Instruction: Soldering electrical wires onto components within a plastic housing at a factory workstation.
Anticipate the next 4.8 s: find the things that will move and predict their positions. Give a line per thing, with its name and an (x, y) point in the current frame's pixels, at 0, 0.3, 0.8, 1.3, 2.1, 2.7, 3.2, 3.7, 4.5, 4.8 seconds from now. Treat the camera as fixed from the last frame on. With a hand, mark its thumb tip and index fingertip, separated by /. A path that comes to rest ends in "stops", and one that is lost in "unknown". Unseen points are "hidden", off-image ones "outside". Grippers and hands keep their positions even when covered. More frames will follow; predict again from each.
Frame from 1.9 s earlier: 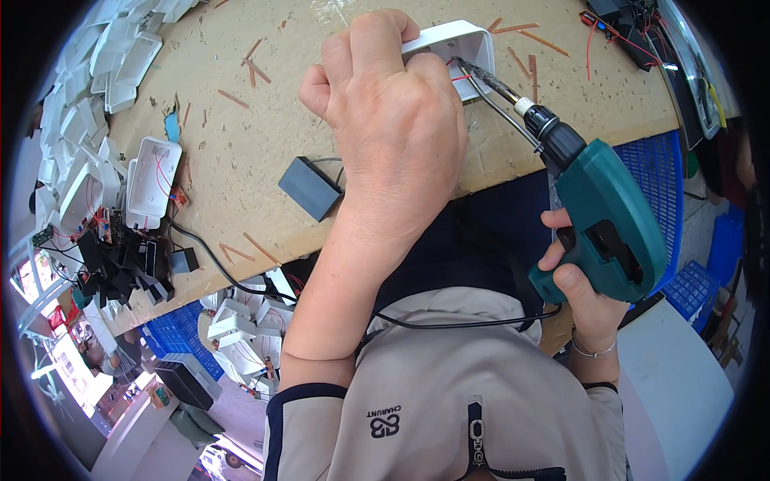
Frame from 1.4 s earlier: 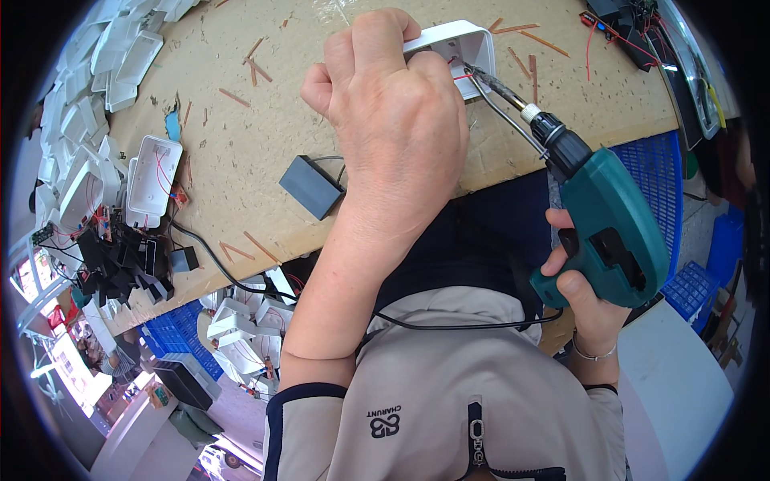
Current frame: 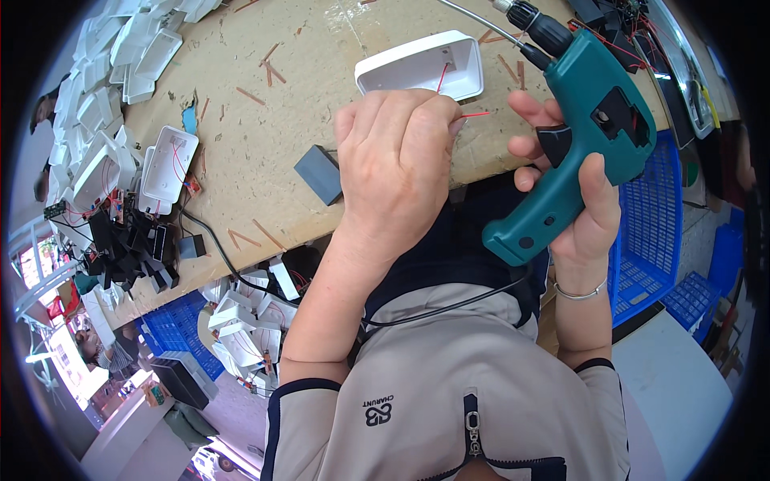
green soldering gun: (590, 102) (573, 88) (573, 82) (614, 102) (609, 217) (591, 191) (589, 181) stops
white plastic housing: (420, 71) (420, 71) (420, 71) (420, 71) (436, 66) stops
left hand: (448, 120)/(450, 111) (453, 127)/(458, 111) (460, 131)/(466, 115) (453, 112)/(456, 102) (429, 80)/(426, 86) (423, 76)/(420, 86) (422, 75)/(421, 77) unknown
right hand: (602, 156)/(545, 92) (596, 135)/(522, 78) (593, 128)/(522, 73) (624, 160)/(564, 84) (579, 277)/(579, 206) (561, 250)/(564, 186) (553, 243)/(560, 178) (546, 242)/(561, 185) (549, 248)/(571, 177) (548, 241)/(562, 194)

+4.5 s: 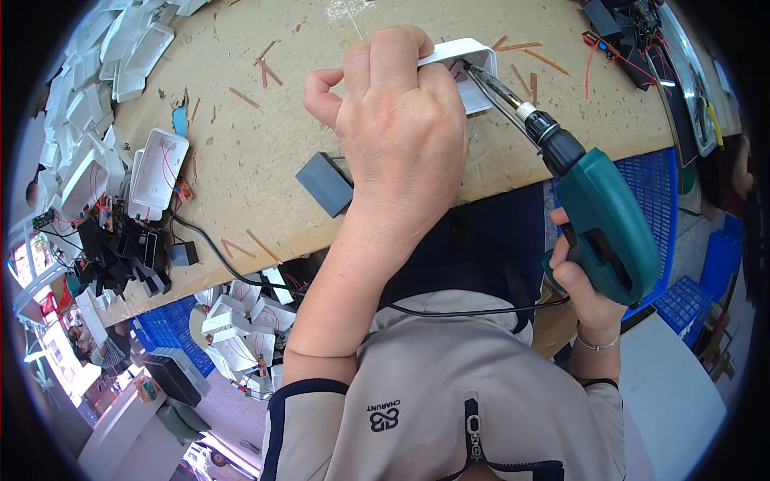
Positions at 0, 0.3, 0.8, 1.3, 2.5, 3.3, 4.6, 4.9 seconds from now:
green soldering gun: (598, 204) (596, 203) (596, 202) (597, 206) (653, 219) (643, 179) (649, 164) (658, 169)
left hand: (433, 86)/(432, 85) (431, 89)/(430, 94) (429, 92)/(431, 93) (428, 93)/(431, 94) (445, 115)/(402, 40) unknown
right hand: (551, 269)/(577, 196) (551, 262)/(568, 215) (548, 265)/(572, 222) (552, 265)/(570, 230) (619, 274)/(626, 199) (624, 236)/(621, 170) (640, 224)/(618, 157) (645, 231)/(620, 161)

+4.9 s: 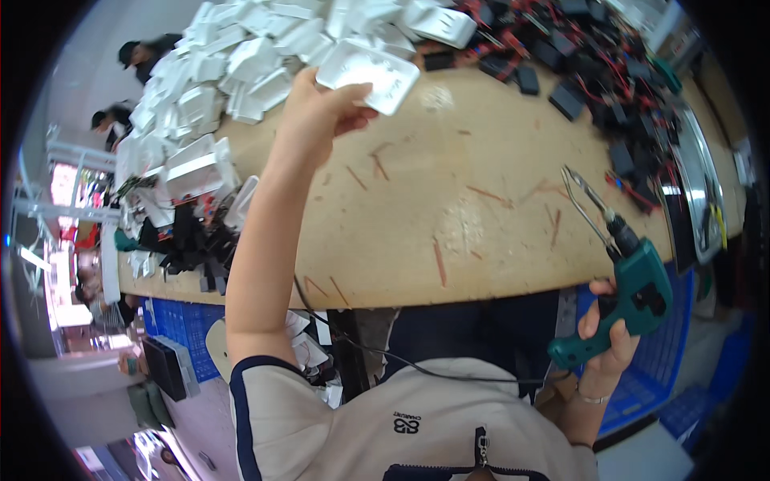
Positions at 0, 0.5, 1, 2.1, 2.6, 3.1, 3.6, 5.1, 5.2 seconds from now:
green soldering gun: (639, 277) (644, 306) (650, 322) (669, 323) (668, 311) (644, 297) (626, 286) (592, 231) (605, 240)
white plastic housing: (368, 76) (482, 204) stops
black capacitor module with red wires: hidden hidden hidden (496, 30) (414, 167) (429, 213) (427, 234) (401, 263) (401, 265)
left hand: (362, 86)/(343, 69) (478, 218)/(460, 189) (510, 167)/(504, 111) (507, 14)/(517, 2) (396, 171)/(405, 145) (414, 231)/(444, 187) (426, 240)/(430, 228) (490, 244)/(489, 234) (491, 243)/(488, 234)
right hand: (619, 324)/(612, 273) (621, 352)/(619, 297) (628, 363)/(629, 306) (648, 360)/(650, 308) (644, 357)/(643, 299) (624, 355)/(615, 288) (606, 346)/(589, 274) (588, 257)/(562, 215) (596, 272)/(573, 223)

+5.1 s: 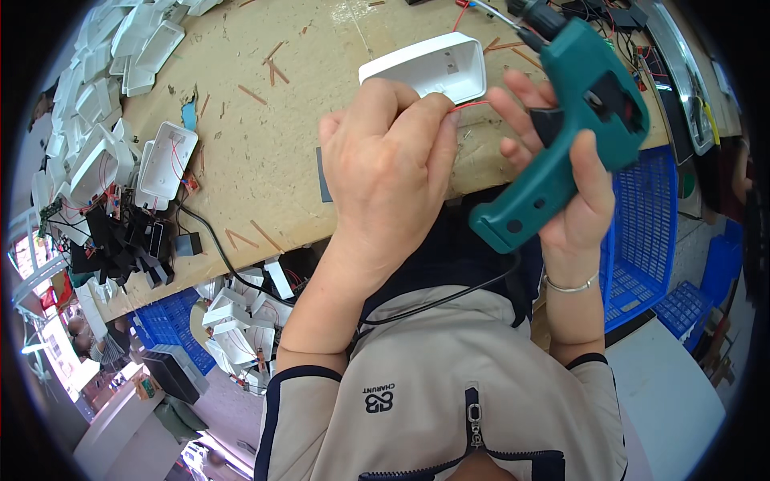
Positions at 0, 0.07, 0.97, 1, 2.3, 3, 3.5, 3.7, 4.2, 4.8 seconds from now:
green soldering gun: (590, 94) (611, 105) (591, 219) (590, 218) (588, 183) (587, 185) (590, 188) (589, 188) (609, 209) (614, 134)
white plastic housing: (423, 72) (426, 72) (441, 69) stops
left hand: (445, 124)/(441, 111) (446, 122)/(439, 110) (434, 76)/(428, 67) (435, 77)/(429, 67) (432, 71)/(427, 71) (435, 73)/(428, 72) (431, 74)/(425, 75) (431, 74)/(425, 74) (433, 74)/(424, 75) (477, 118)/(477, 98)
right hand: (594, 128)/(539, 78) (610, 148)/(558, 87) (550, 284)/(564, 211) (550, 282)/(565, 209) (546, 251)/(569, 196) (545, 249)/(570, 190) (544, 254)/(573, 192) (544, 253)/(572, 192) (565, 273)/(590, 193) (632, 206)/(564, 113)

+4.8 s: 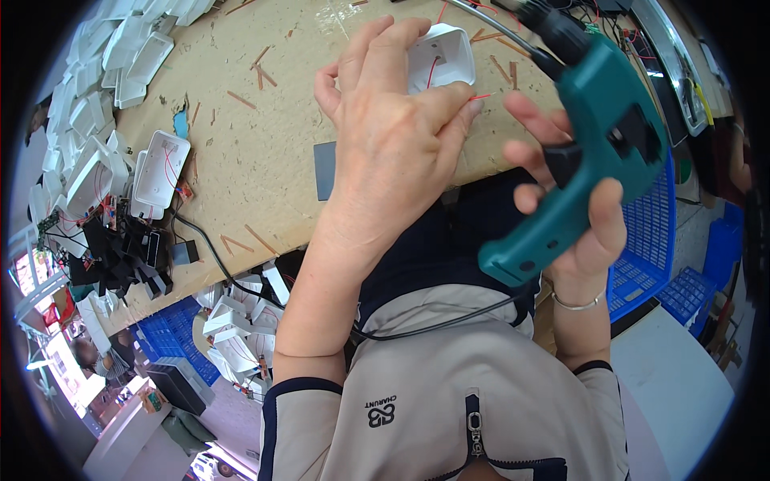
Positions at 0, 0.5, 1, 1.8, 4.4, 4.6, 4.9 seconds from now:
green soldering gun: (604, 114) (572, 76) (563, 66) (629, 199) (593, 163) stops
white plastic housing: (431, 63) (413, 64) (413, 64) (424, 63) hidden hidden (421, 64)
black capacitor module with red wires: (326, 171) (342, 175) (331, 172) (331, 164) hidden hidden (332, 165)
left hand: (465, 109)/(464, 89) (456, 129)/(461, 116) (454, 119)/(453, 107) (421, 76)/(416, 68) unknown
right hand: (628, 186)/(553, 98) (588, 121)/(520, 73) (578, 109)/(514, 64) (602, 263)/(597, 179) (557, 228)/(571, 157) stops

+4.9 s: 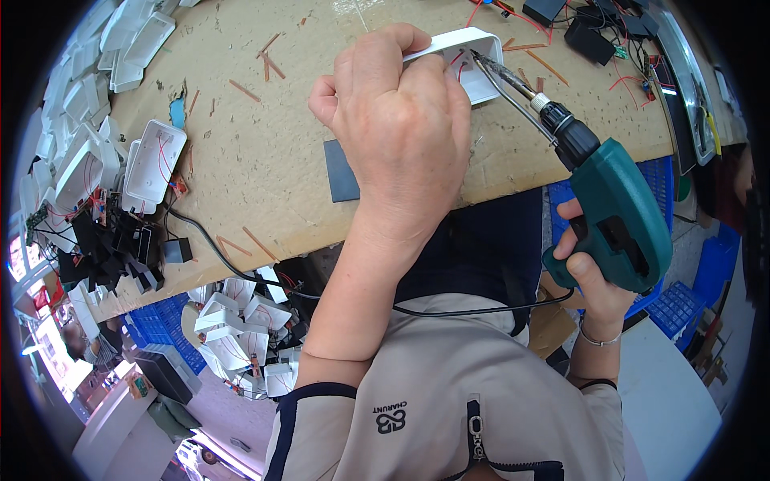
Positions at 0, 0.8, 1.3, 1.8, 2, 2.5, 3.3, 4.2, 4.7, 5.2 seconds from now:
green soldering gun: (614, 195) (607, 189) (608, 192) (627, 216) (640, 218) (661, 229) (658, 179) (659, 186) (670, 202) (666, 196)
white plastic housing: (448, 70) (448, 70) (448, 70) (449, 70) (448, 63) (385, 38) (30, 275) hidden hidden hidden
black capacitor module with red wires: (342, 171) (342, 170) (343, 170) (345, 170) (334, 172) (416, 149) (48, 291) hidden hidden hidden
right hand: (571, 257)/(587, 185) (565, 249)/(580, 186) (564, 253)/(582, 186) (586, 274)/(598, 198) (601, 280)/(611, 192) (630, 282)/(633, 198) (636, 223)/(630, 163) (639, 248)/(625, 172) (651, 255)/(640, 183) (647, 248)/(635, 181)

